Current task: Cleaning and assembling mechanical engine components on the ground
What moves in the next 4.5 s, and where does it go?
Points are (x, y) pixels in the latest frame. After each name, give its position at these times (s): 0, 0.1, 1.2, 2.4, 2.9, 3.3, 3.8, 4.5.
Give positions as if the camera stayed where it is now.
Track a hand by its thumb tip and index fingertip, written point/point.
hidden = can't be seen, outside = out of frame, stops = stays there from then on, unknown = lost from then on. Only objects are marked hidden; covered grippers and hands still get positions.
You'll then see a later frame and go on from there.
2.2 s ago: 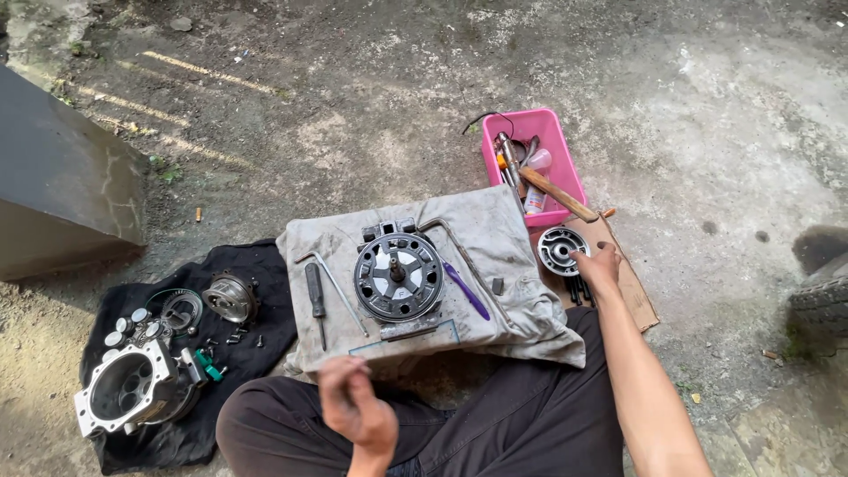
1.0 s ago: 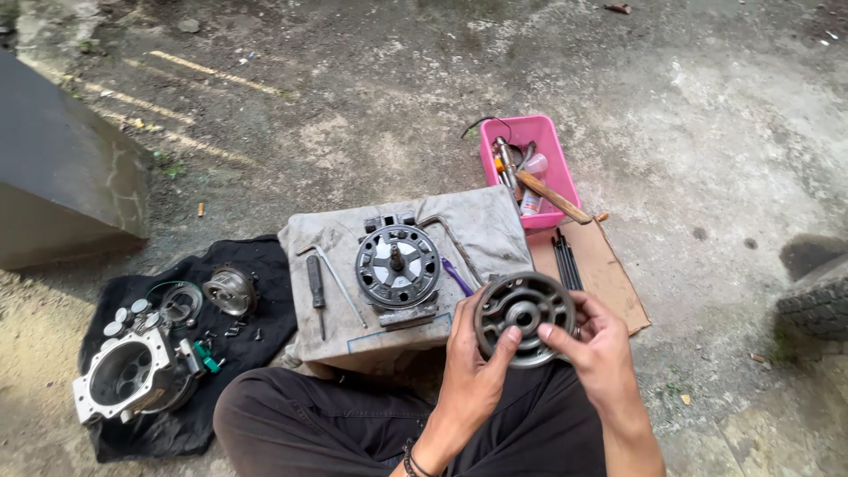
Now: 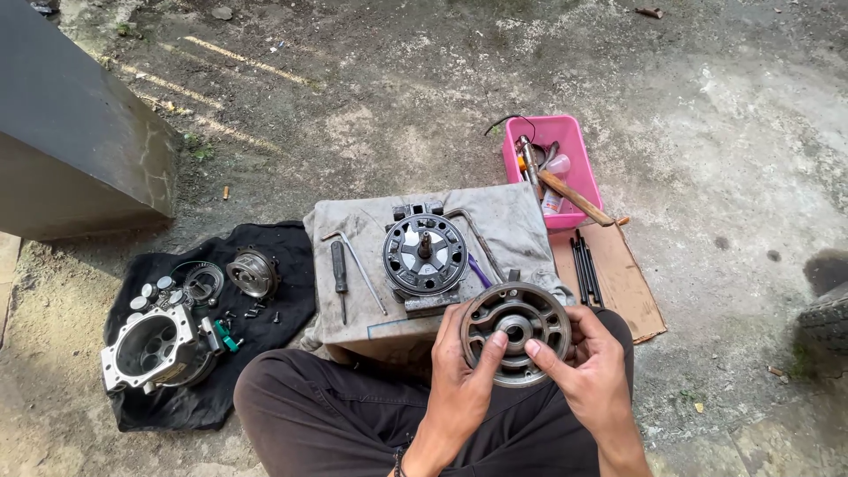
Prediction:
round metal compressor end cover: (515, 334) (515, 335) (502, 333) (506, 389) (498, 386) (488, 353) (485, 336) (481, 331)
left hand: (505, 337)/(498, 299) (502, 337)/(496, 301) (509, 345)/(482, 305) (512, 471)/(508, 335) (514, 451)/(498, 335) (437, 351)/(497, 336) (420, 330)/(477, 309) (452, 373)/(477, 310)
right hand: (531, 352)/(544, 317) (531, 350)/(542, 318) (517, 360)/(535, 319) (530, 398)/(535, 389) (525, 390)/(526, 385) (508, 368)/(528, 321) (505, 361)/(508, 352) (481, 383)/(487, 349)

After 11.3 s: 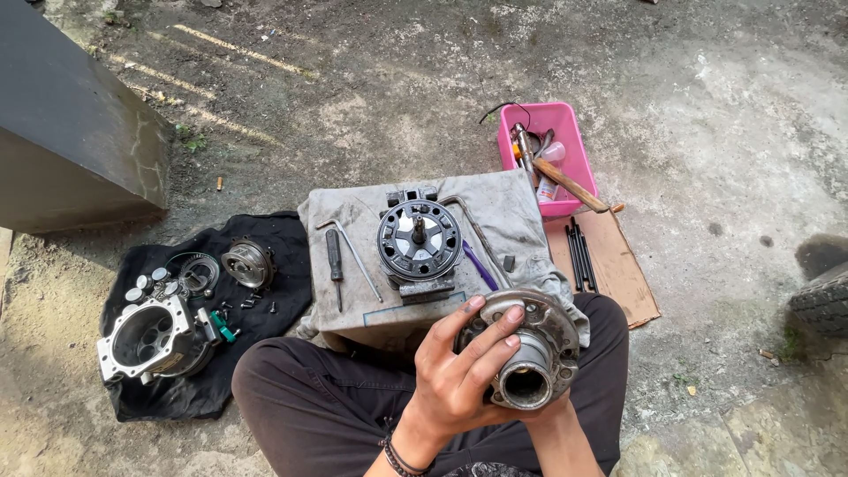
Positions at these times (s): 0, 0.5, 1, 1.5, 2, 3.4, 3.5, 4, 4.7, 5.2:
round metal compressor end cover: (522, 352) (524, 353) (501, 356) (459, 358) (487, 343) (502, 305) (505, 307) (503, 300) (511, 293) (513, 290)
light grey cloth: (453, 265) (453, 265) (453, 265) (453, 265) (452, 272) (465, 279) stops
left hand: (547, 392)/(516, 340) (547, 392)/(517, 341) (529, 412)/(486, 328) (469, 400)/(450, 326) (430, 332)/(486, 312) (475, 304)/(506, 291) (483, 310)/(507, 294) (497, 319)/(502, 286) (517, 322)/(507, 274) (530, 332)/(507, 262)

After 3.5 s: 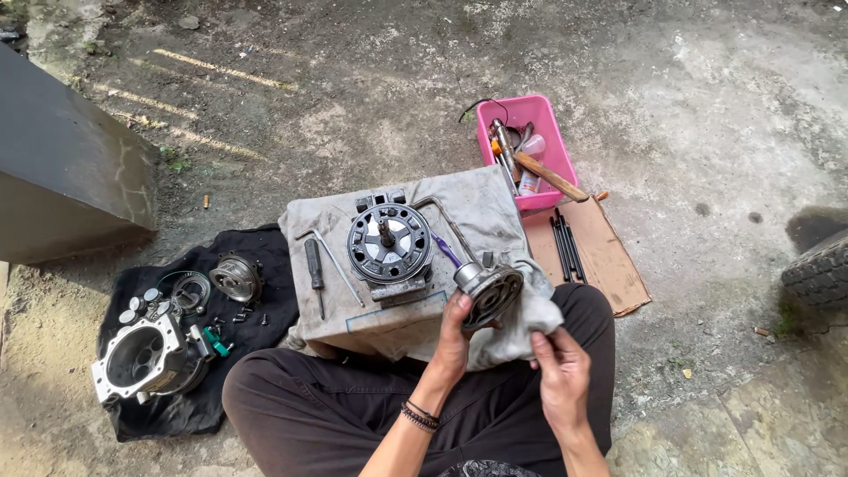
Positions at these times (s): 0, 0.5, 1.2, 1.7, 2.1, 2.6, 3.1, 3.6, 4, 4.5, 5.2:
round metal compressor end cover: (489, 295) (486, 288) (492, 281) (492, 278) (497, 295) (515, 307) (514, 299) (502, 294) (510, 297) (511, 287) (511, 286)
left hand: (466, 300)/(492, 283) (479, 307)/(486, 275) (497, 308)/(488, 263) (510, 317)/(486, 251) (520, 338)/(490, 262) (544, 350)/(509, 280) (539, 339)/(505, 269) (527, 339)/(497, 266) (518, 333)/(507, 272) (484, 293)/(517, 279) (514, 310)/(510, 264)
right hand: (533, 340)/(527, 329) (493, 337)/(489, 319) (495, 313)/(495, 308) (515, 321)/(507, 322) (520, 316)/(510, 313) (528, 332)/(534, 338) (532, 326)/(526, 333) (526, 318)/(518, 319) (525, 321)/(531, 336) (531, 323)/(522, 319) (521, 312)/(511, 309)

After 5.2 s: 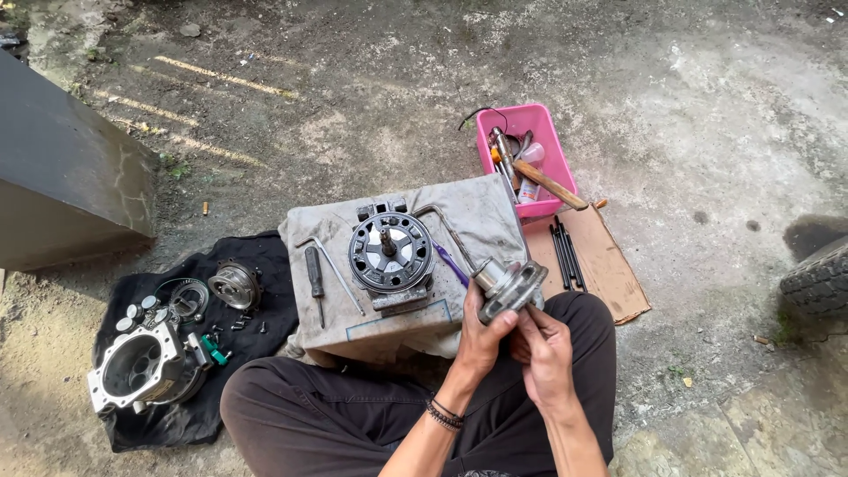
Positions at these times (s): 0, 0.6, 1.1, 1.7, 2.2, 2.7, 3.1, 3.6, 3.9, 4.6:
round metal compressor end cover: (509, 290) (510, 288) (508, 279) (505, 286) (508, 280) (509, 279) (502, 276) stops
left hand: (513, 315)/(508, 269) (478, 290)/(506, 282) (488, 289)/(514, 279) (477, 286)/(505, 278) (484, 286)/(513, 278) (494, 288)/(511, 280) (478, 282)/(504, 277) (466, 281)/(492, 271) (460, 279)/(492, 268) (467, 278)/(494, 270)
right hand: (519, 317)/(510, 313) (506, 318)/(508, 309) (494, 320)/(495, 307) (501, 318)/(506, 305) (495, 325)/(500, 305) (501, 322)/(511, 304) (489, 329)/(495, 308) (489, 323)/(504, 299) (485, 328)/(497, 305) (490, 322)/(506, 294)

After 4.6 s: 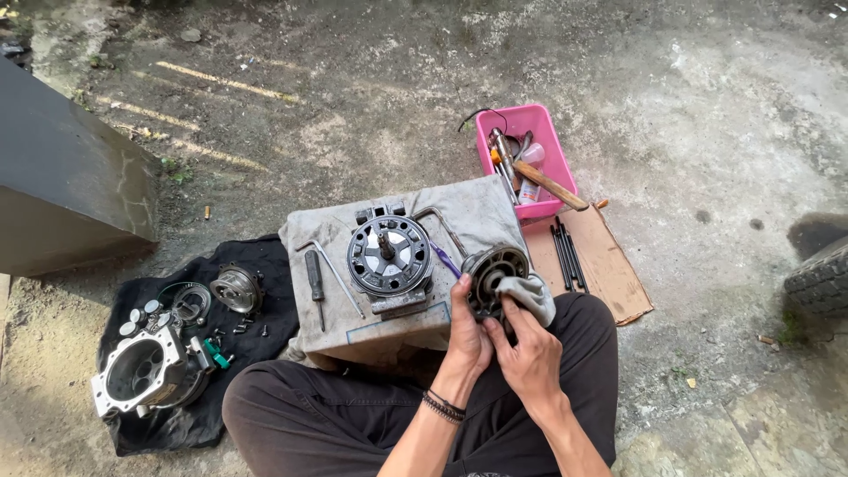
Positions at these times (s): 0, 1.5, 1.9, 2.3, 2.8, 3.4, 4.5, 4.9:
left hand: (465, 278)/(491, 270) (472, 278)/(499, 269) (472, 286)/(498, 273) (473, 288)/(497, 279) (471, 294)/(492, 285) (534, 322)/(490, 266) (498, 302)/(487, 262) (489, 304)/(498, 264)
right hand: (489, 322)/(504, 294) (487, 324)/(498, 299) (489, 318)/(510, 287) (485, 323)/(494, 293) (495, 317)/(510, 289) (518, 327)/(507, 329) (509, 313)/(513, 289) (501, 312)/(507, 305)

